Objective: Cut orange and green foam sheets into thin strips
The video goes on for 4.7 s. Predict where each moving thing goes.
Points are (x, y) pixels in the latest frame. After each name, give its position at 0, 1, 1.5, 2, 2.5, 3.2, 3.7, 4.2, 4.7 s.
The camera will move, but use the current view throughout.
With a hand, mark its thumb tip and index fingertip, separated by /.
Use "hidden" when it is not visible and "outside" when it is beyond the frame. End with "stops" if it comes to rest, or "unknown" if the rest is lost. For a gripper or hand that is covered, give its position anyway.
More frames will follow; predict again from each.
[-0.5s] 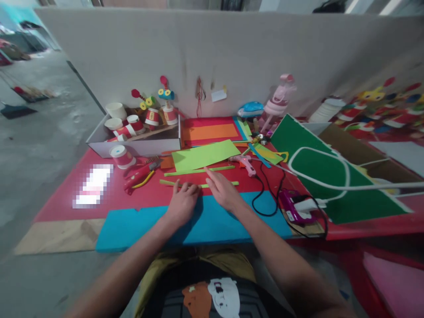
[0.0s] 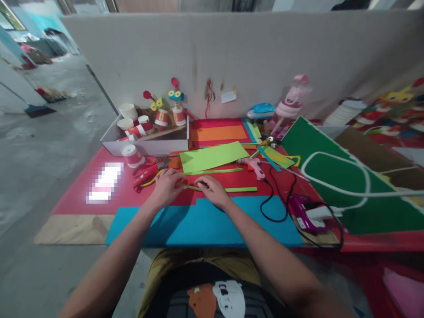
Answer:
thin green foam strip: (217, 189) (217, 189) (218, 189) (218, 190) (219, 190) (219, 190) (223, 129) (211, 133) (215, 131)
left hand: (184, 184)/(185, 180) (179, 189)/(177, 191) (178, 189)/(175, 192) (179, 186)/(175, 190) (208, 204)/(204, 186) (185, 190)/(186, 186) (196, 156)/(190, 158) (202, 161)/(195, 165) (203, 161)/(201, 166)
right hand: (198, 183)/(194, 184) (196, 189)/(196, 192) (197, 187)/(196, 189) (202, 202)/(197, 192) (204, 202)/(198, 192) (205, 201)/(198, 191) (200, 161)/(195, 164) (200, 154)/(194, 155) (200, 153)/(195, 156)

